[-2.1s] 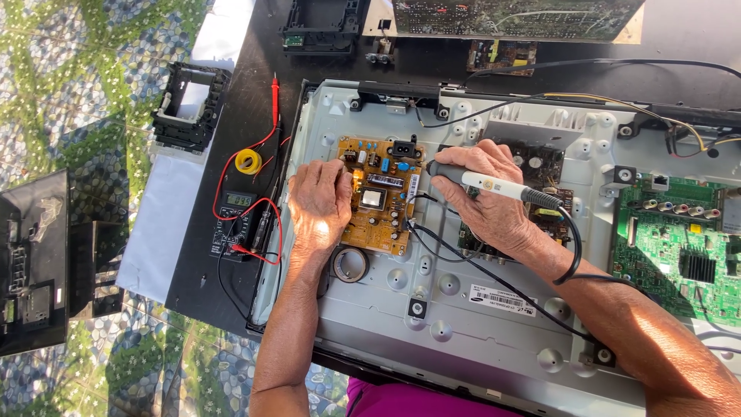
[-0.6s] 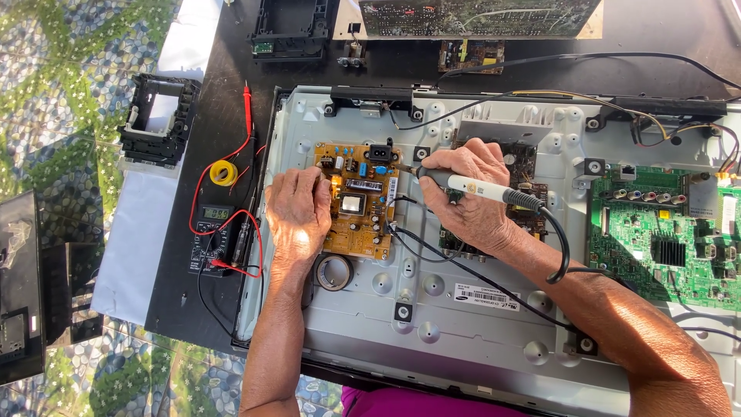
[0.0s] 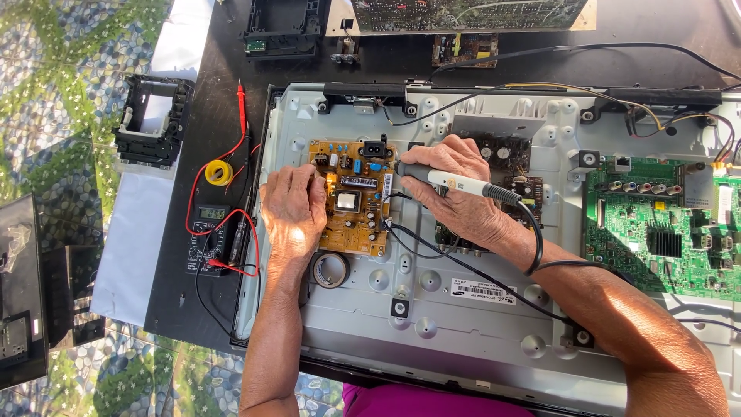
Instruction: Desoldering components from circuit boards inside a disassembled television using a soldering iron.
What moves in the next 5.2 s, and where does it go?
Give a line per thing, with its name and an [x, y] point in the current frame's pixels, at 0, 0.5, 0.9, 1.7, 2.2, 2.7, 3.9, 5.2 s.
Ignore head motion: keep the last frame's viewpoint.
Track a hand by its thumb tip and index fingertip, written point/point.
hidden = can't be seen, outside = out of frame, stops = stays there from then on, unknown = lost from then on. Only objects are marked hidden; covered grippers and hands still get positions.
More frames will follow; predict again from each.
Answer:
white and grey soldering iron: [446, 180] [461, 181] [444, 182] [445, 182] [445, 177] [468, 171] [459, 178] [456, 184]
right hand: [401, 174]/[404, 156] [416, 169]/[419, 159] [400, 175]/[401, 157] [399, 175]/[401, 157] [399, 177]/[403, 154] [418, 166]/[423, 154] [418, 167]/[420, 162] [413, 171]/[415, 165]

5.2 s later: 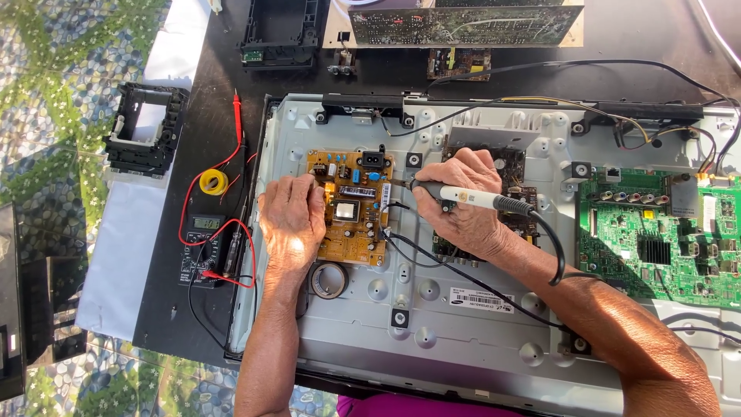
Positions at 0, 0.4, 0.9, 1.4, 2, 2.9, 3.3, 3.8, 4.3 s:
left hand: [320, 188]/[315, 185] [359, 196]/[351, 176] [364, 196]/[362, 194] stops
right hand: [415, 182]/[417, 176] [415, 181]/[418, 175] [414, 182]/[417, 176] [412, 182]/[415, 176] [408, 187]/[410, 179] [414, 194]/[415, 183] [409, 202]/[411, 196] [409, 202]/[411, 196] [405, 197]/[407, 191]

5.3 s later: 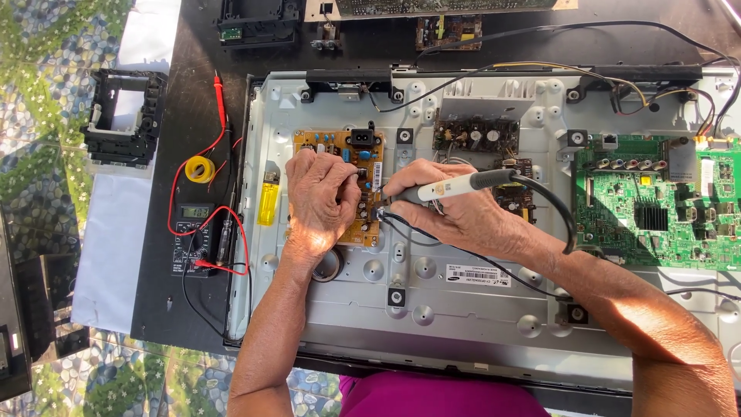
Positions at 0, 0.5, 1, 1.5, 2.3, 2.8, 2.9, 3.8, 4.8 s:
white and grey soldering iron: [439, 189] [441, 179] [447, 178] [446, 179] [447, 175] [444, 177] [443, 178] [714, 276] [633, 289]
left hand: [349, 173]/[355, 177] [351, 172]/[354, 177] [351, 172]/[354, 177] [350, 172]/[354, 177] [351, 172]/[354, 176] [351, 171]/[354, 176] [350, 171]/[355, 175] [357, 175]/[361, 167] [405, 222]/[420, 195]
right hand: [393, 204]/[389, 192] [401, 186]/[397, 182] [404, 180]/[398, 178] [402, 182]/[397, 179] [400, 178]/[398, 176] [397, 185]/[397, 180] [397, 184]/[394, 179] [606, 270]/[598, 248] [559, 249]/[565, 233]

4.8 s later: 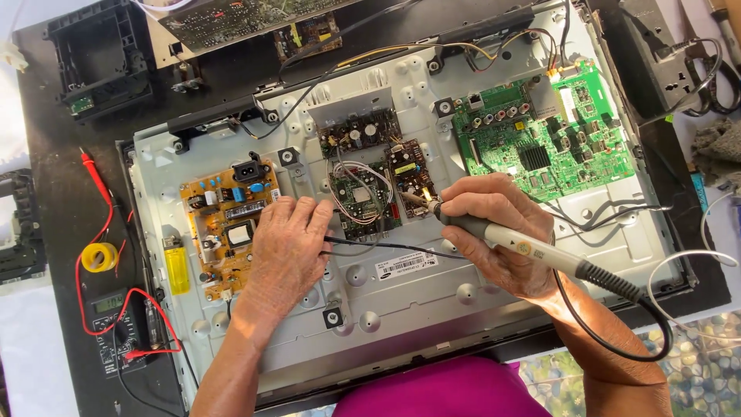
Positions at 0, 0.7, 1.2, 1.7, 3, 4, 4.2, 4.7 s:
white and grey soldering iron: [515, 241] [530, 231] [614, 217] [575, 211] [547, 205] [557, 196] [564, 189] [538, 179]
thin grey wire: [361, 254] [361, 254] [361, 254] [361, 254] [346, 250] [357, 245] stops
left hand: [325, 238]/[326, 208] [320, 230]/[324, 229] [213, 414]/[181, 346] outside/[273, 376] [350, 244]/[348, 244] [363, 240]/[356, 223] [363, 240]/[356, 223] [373, 245]/[360, 220]
right hand: [446, 225]/[445, 208] [457, 219]/[458, 203] [543, 217]/[541, 204] [503, 213]/[506, 196] [482, 213]/[489, 196] [491, 196]/[498, 179] [496, 186]/[503, 168] [476, 174]/[478, 153]

